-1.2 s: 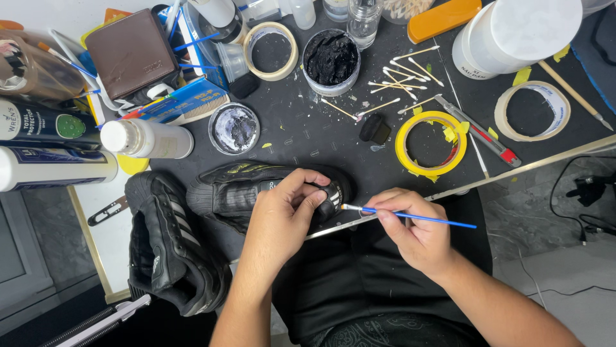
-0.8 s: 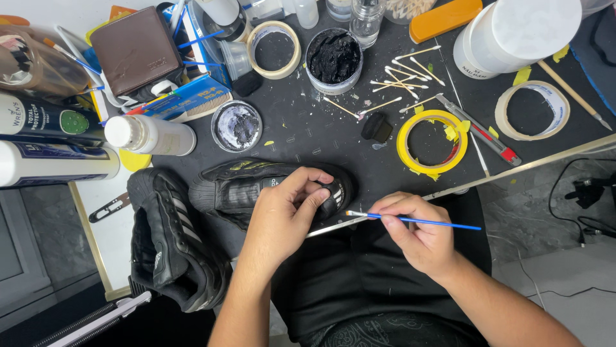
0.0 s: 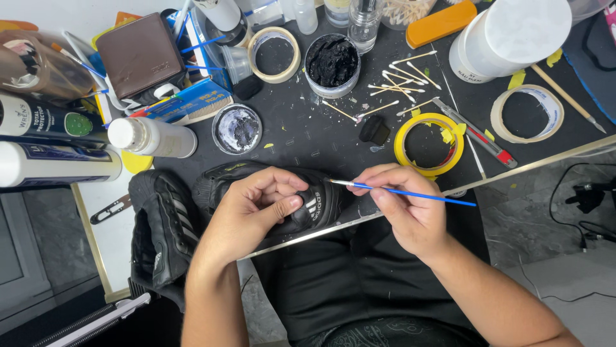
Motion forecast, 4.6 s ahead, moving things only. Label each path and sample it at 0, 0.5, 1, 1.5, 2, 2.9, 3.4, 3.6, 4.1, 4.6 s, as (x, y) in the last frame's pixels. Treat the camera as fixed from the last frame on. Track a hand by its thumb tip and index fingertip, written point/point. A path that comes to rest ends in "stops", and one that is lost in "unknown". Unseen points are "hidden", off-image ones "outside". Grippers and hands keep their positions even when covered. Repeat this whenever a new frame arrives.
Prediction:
black Adidas sneaker: (271, 196) (271, 187) (272, 183) (270, 186) (275, 182) (256, 200) (259, 198) stops
blue-handled paintbrush: (401, 192) (437, 159) (412, 87) (375, 69) (439, 108) (388, 186) (384, 196) (393, 179) (387, 175) (388, 175)
left hand: (298, 203)/(302, 188) (321, 180)/(321, 169) (335, 186)/(331, 164) (334, 187)/(329, 166) (282, 179)/(286, 152) (272, 186)/(280, 162) stops
right hand: (377, 189)/(371, 185) (410, 149)/(409, 142) (399, 83)/(393, 75) (357, 66)/(351, 62) (445, 97)/(415, 109) (367, 185)/(358, 180) (361, 194)/(355, 194) (372, 177)/(364, 176) stops

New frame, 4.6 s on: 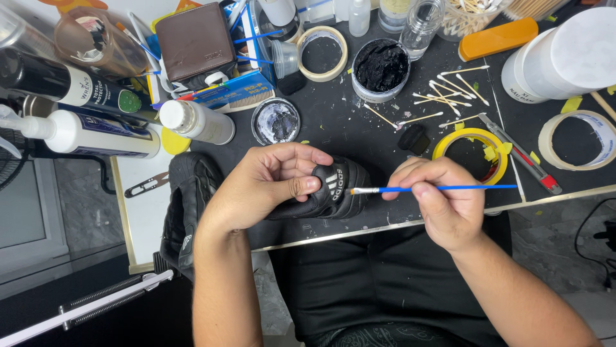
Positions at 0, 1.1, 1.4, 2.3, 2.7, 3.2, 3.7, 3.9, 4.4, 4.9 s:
black Adidas sneaker: (300, 191) (301, 188) (301, 189) (302, 191) (304, 190) (311, 174) stops
blue-handled paintbrush: (433, 189) (420, 192) (428, 184) (431, 203) (430, 183) (415, 234) (423, 232) (422, 228) (420, 227) (428, 227)
left hand: (315, 185)/(327, 162) (316, 185)/(327, 163) (315, 187)/(326, 165) (317, 200)/(324, 177) (322, 197)/(329, 175) (333, 162)/(339, 144) (339, 162)/(344, 143) (343, 163)/(348, 144) stops
right hand: (418, 186)/(407, 184) (407, 191)/(397, 193) (416, 180)/(405, 181) (411, 199)/(401, 197) (409, 177)/(401, 176) (392, 217)/(395, 211) (399, 211)/(401, 205) (399, 209)/(399, 203) (400, 207)/(399, 205) (405, 206)/(405, 203)

